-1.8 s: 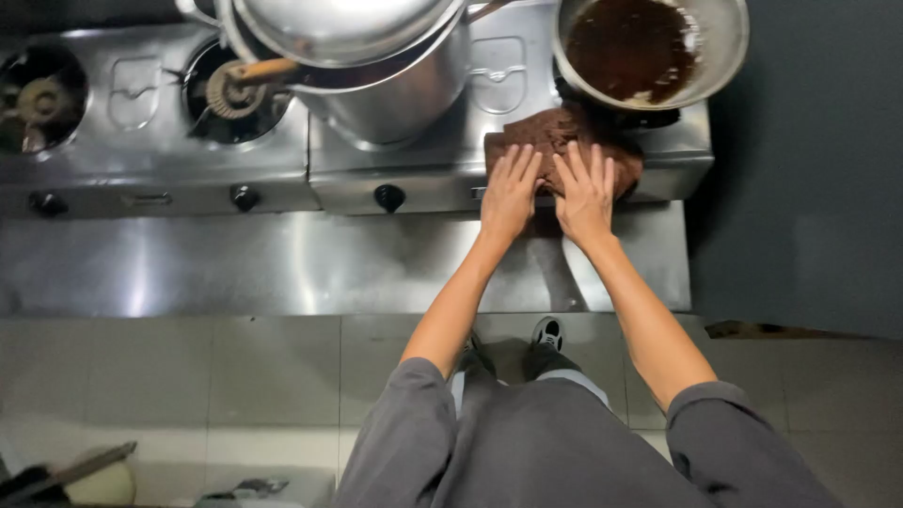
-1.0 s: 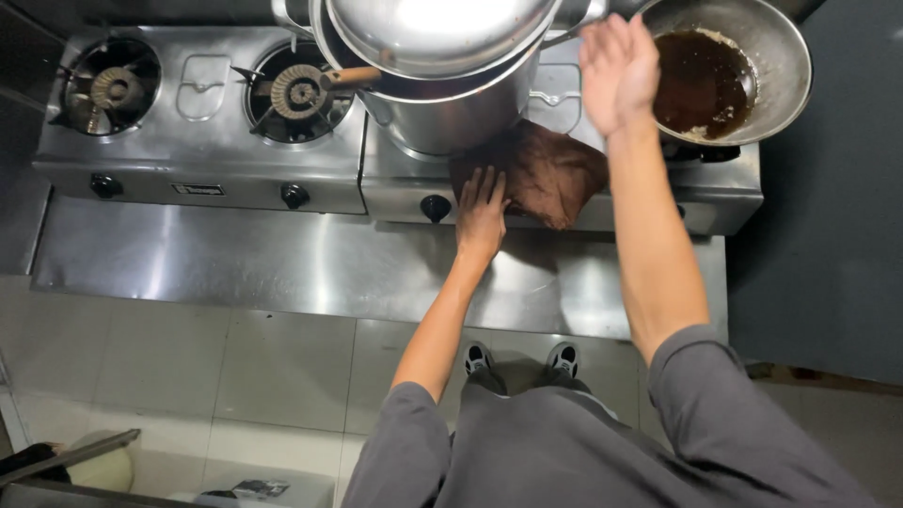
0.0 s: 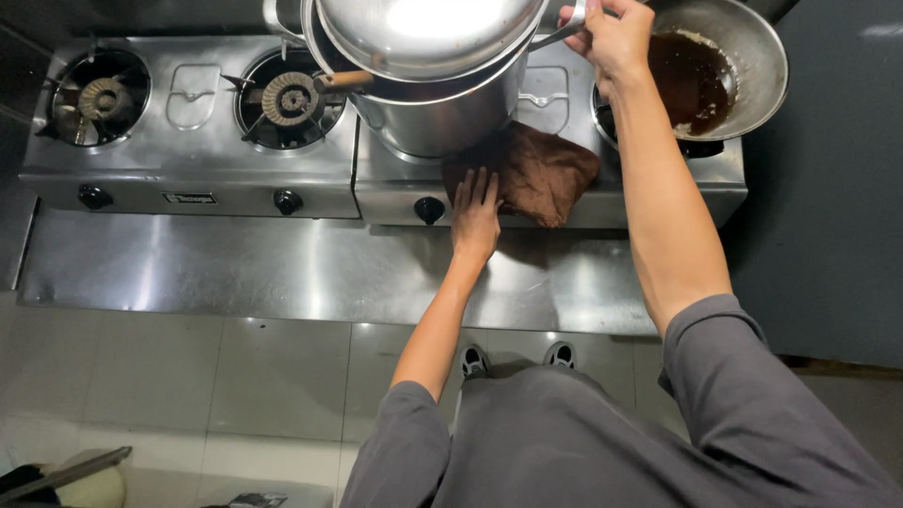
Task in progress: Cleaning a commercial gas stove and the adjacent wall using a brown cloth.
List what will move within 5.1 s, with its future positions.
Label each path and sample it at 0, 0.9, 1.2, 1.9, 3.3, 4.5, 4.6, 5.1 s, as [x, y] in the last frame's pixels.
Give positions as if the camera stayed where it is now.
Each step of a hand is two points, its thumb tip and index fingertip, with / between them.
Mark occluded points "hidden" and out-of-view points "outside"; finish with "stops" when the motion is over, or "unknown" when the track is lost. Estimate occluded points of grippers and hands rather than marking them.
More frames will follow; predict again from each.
brown cloth: [525, 172] [513, 177] [527, 173] [549, 156] [529, 180] stops
large steel stockpot with lid: [429, 68] [428, 69] [428, 69] [428, 69] [389, 48] [200, 47] [153, 44] [20, 53]
left hand: [499, 201]/[494, 174] [500, 201]/[495, 173] [498, 200]/[494, 173] [539, 183]/[529, 155] [181, 16]/outside outside outside outside
right hand: outside [578, 56]/[552, 51] outside [611, 16]/outside outside outside outside outside

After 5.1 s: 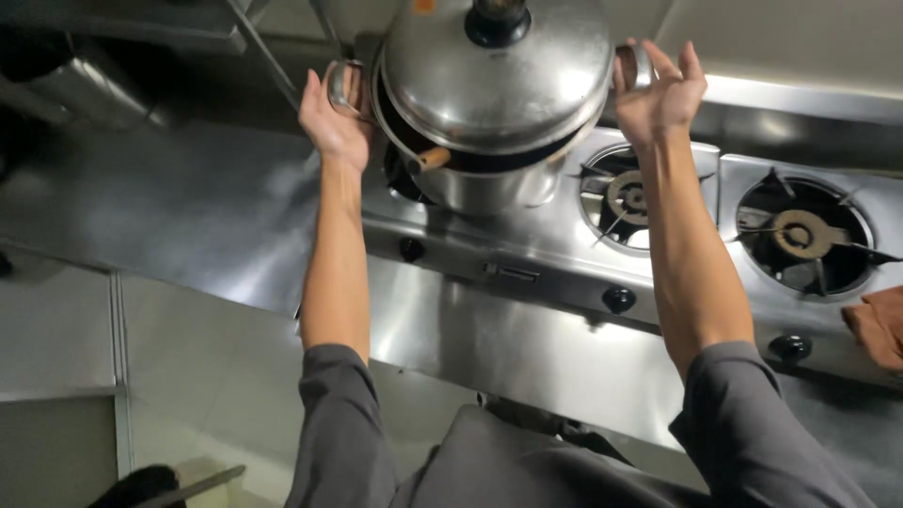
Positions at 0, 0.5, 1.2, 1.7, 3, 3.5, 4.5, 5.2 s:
brown cloth: [879, 325] [879, 325] [879, 325] [879, 325] outside outside [784, 137] [722, 183]
large steel stockpot with lid: [491, 99] [448, 99] [433, 105] [391, 105] stops
left hand: [306, 76]/[339, 58] [263, 78]/[291, 58] [254, 82]/[278, 68] [477, 173]/[487, 132] outside outside [797, 319]/[793, 305] [781, 286]/[766, 240]
right hand: [694, 41]/[646, 36] [627, 23]/[579, 20] [634, 52]/[586, 46] [773, 238]/[749, 228] outside outside [829, 111]/[877, 83] [742, 206]/[753, 186]

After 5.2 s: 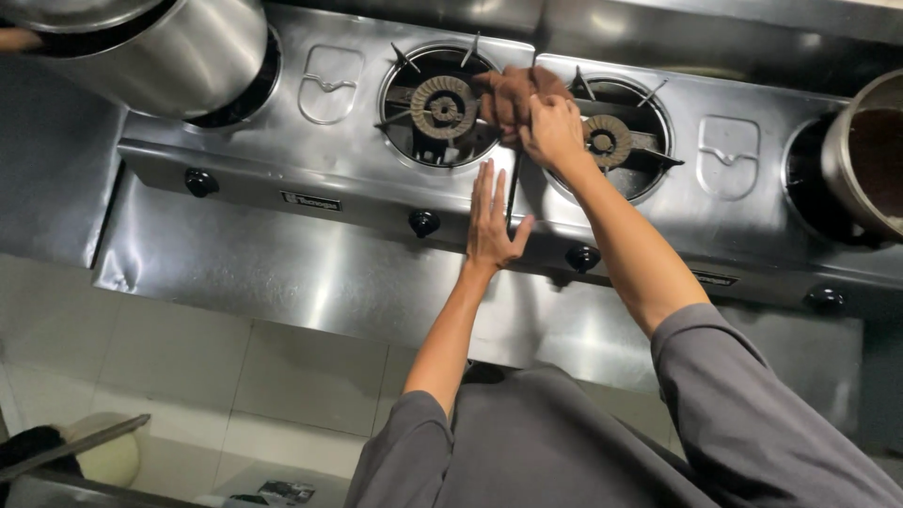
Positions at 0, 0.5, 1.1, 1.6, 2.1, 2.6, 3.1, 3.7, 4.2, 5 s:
brown cloth: [516, 99] [507, 127] [502, 123] [504, 157] [484, 239] [647, 231] [712, 303] [743, 333] stops
steel two-burner gas stove: [720, 195] [716, 197] [708, 201] [710, 201] [713, 190] [704, 198] [688, 200] [694, 195] [703, 192] [727, 193]
left hand: [530, 216]/[503, 169] [520, 211]/[501, 191] [582, 300]/[567, 286] [592, 285]/[574, 290] [596, 279]/[585, 274] [589, 278]/[575, 284] [593, 269]/[577, 278] [587, 272]/[559, 259] [598, 272]/[562, 255] [581, 270]/[553, 250]
right hand: [524, 125]/[535, 101] [515, 156]/[516, 121] [515, 147]/[510, 120] [512, 178]/[510, 163] [496, 249]/[493, 242] [675, 254]/[675, 227] [717, 312]/[733, 308] outside/[886, 304] outside/[890, 296] outside

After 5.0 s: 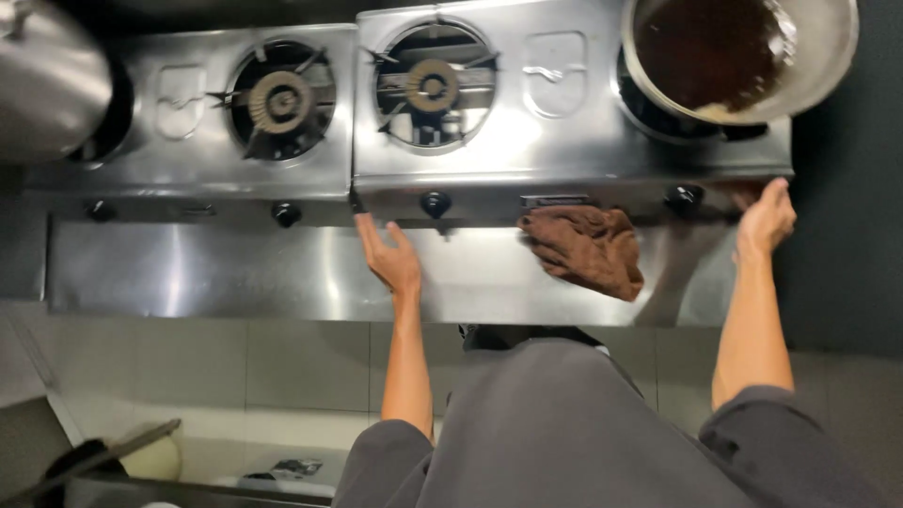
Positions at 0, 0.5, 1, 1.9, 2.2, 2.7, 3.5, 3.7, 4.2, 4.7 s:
brown cloth: [584, 248] [584, 248] [584, 248] [583, 242] [590, 236] [550, 175] [528, 173] [497, 140] [506, 172] [445, 176]
left hand: [391, 225]/[365, 212] [353, 209]/[331, 203] [362, 204]/[331, 198] [559, 264]/[564, 233] [559, 260]/[577, 229] [519, 200]/[518, 167] [482, 195]/[484, 159] [450, 164]/[454, 155] [434, 193]/[427, 192] [371, 185]/[364, 177]
right hand: [784, 178]/[775, 180] [771, 186]/[750, 191] [760, 176]/[750, 182] [589, 274]/[607, 238] [608, 267]/[594, 237] [566, 203]/[569, 163] [544, 171]/[561, 159] [511, 134]/[529, 122] [567, 210]/[581, 191] [381, 261]/[375, 240]

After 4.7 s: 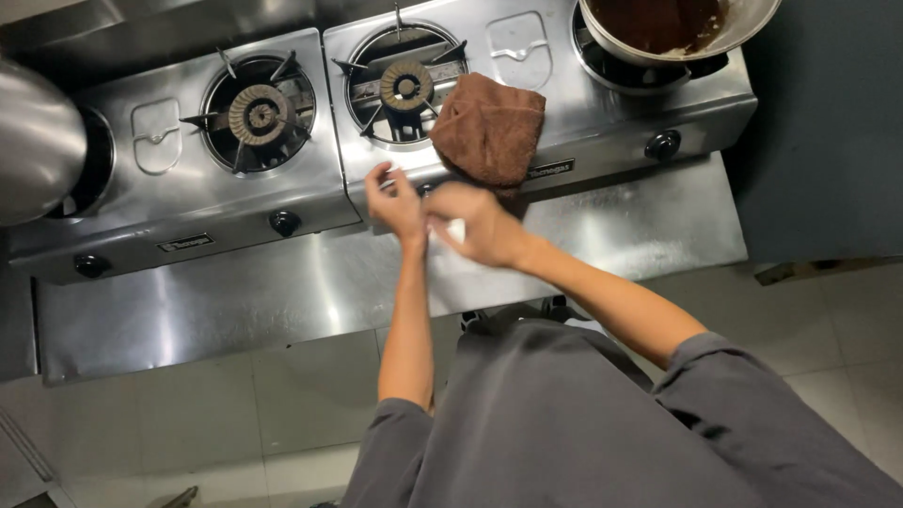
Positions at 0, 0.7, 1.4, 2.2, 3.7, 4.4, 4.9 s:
brown cloth: [490, 130] [494, 129] [544, 84] outside outside hidden hidden
left hand: [396, 170]/[387, 163] [438, 165]/[435, 158] [514, 144]/[516, 120] [524, 142]/[521, 131] [510, 159]/[512, 140] [516, 169]/[519, 142] [437, 133]/[432, 120]
right hand: [434, 230]/[426, 209] [527, 184]/[505, 132] [535, 152]/[517, 91] [503, 37]/outside [458, 17]/outside unknown

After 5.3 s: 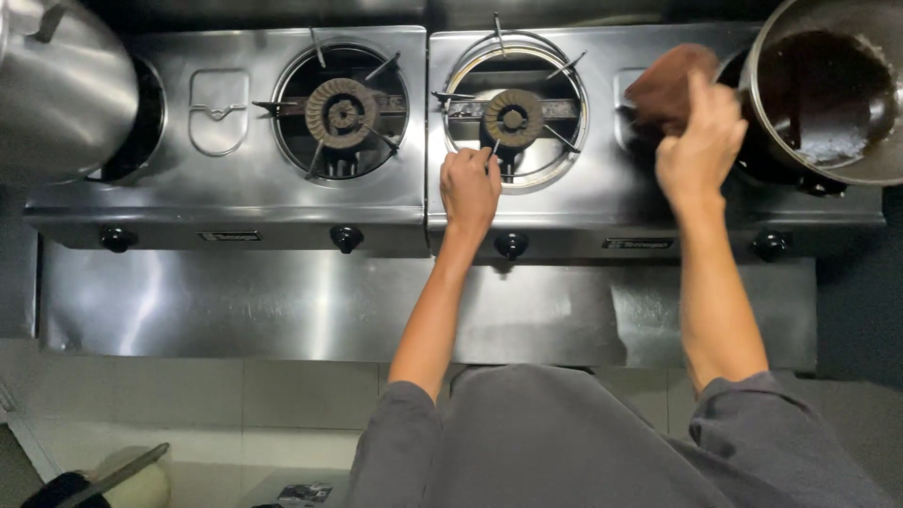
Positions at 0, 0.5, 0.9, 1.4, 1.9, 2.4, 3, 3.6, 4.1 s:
brown cloth: [670, 87] [660, 129] [659, 131] [640, 114] [632, 130] [635, 131] [636, 130] [655, 148] [682, 198]
left hand: [494, 158]/[490, 151] [496, 160]/[494, 155] [496, 165]/[494, 160] [494, 163]/[494, 157] [464, 116]/[467, 105] [430, 106]/[438, 107] [432, 135]/[437, 124] [523, 187]/[517, 168] [652, 234]/[636, 221]
right hand: [681, 136]/[695, 78] [645, 156]/[657, 115] [649, 145]/[664, 112] [646, 128]/[663, 97] [638, 149]/[654, 113] [647, 146]/[657, 117] [647, 142]/[660, 119] [670, 159]/[678, 143] [726, 212]/[685, 187]

